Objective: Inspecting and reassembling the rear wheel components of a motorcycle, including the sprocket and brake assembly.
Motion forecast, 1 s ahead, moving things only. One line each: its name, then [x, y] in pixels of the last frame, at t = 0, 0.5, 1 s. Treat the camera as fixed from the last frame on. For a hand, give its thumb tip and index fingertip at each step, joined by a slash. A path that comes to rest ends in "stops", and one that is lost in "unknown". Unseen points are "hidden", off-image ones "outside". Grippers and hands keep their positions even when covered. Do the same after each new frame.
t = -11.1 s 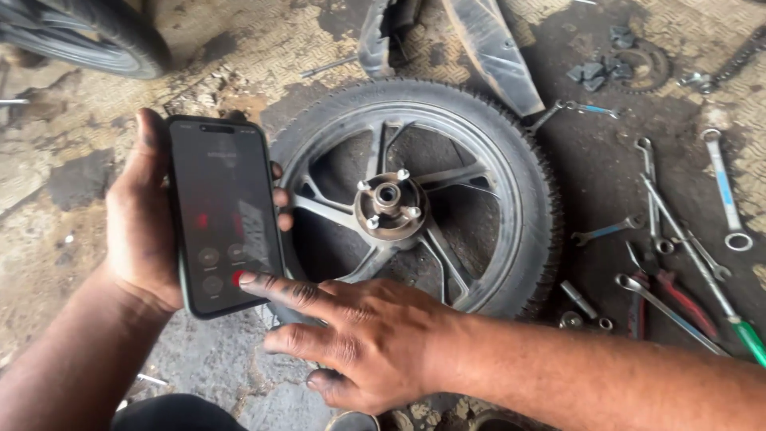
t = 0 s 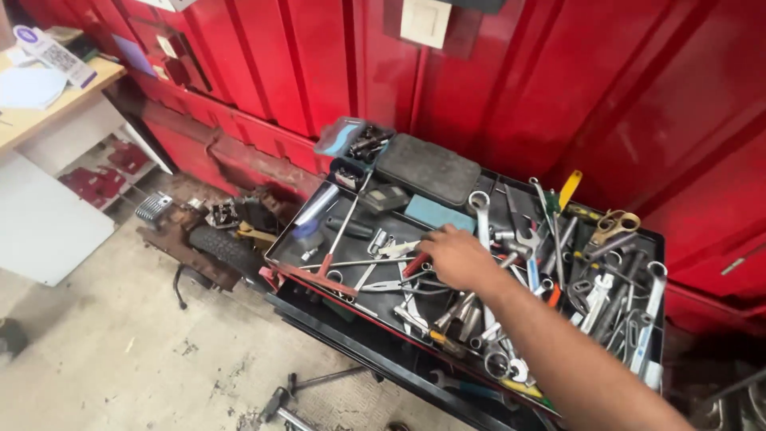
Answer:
red-handled screwdriver: [418, 262] [413, 246] outside
right hand: [439, 261]/[421, 248] [427, 245]/[419, 234] outside

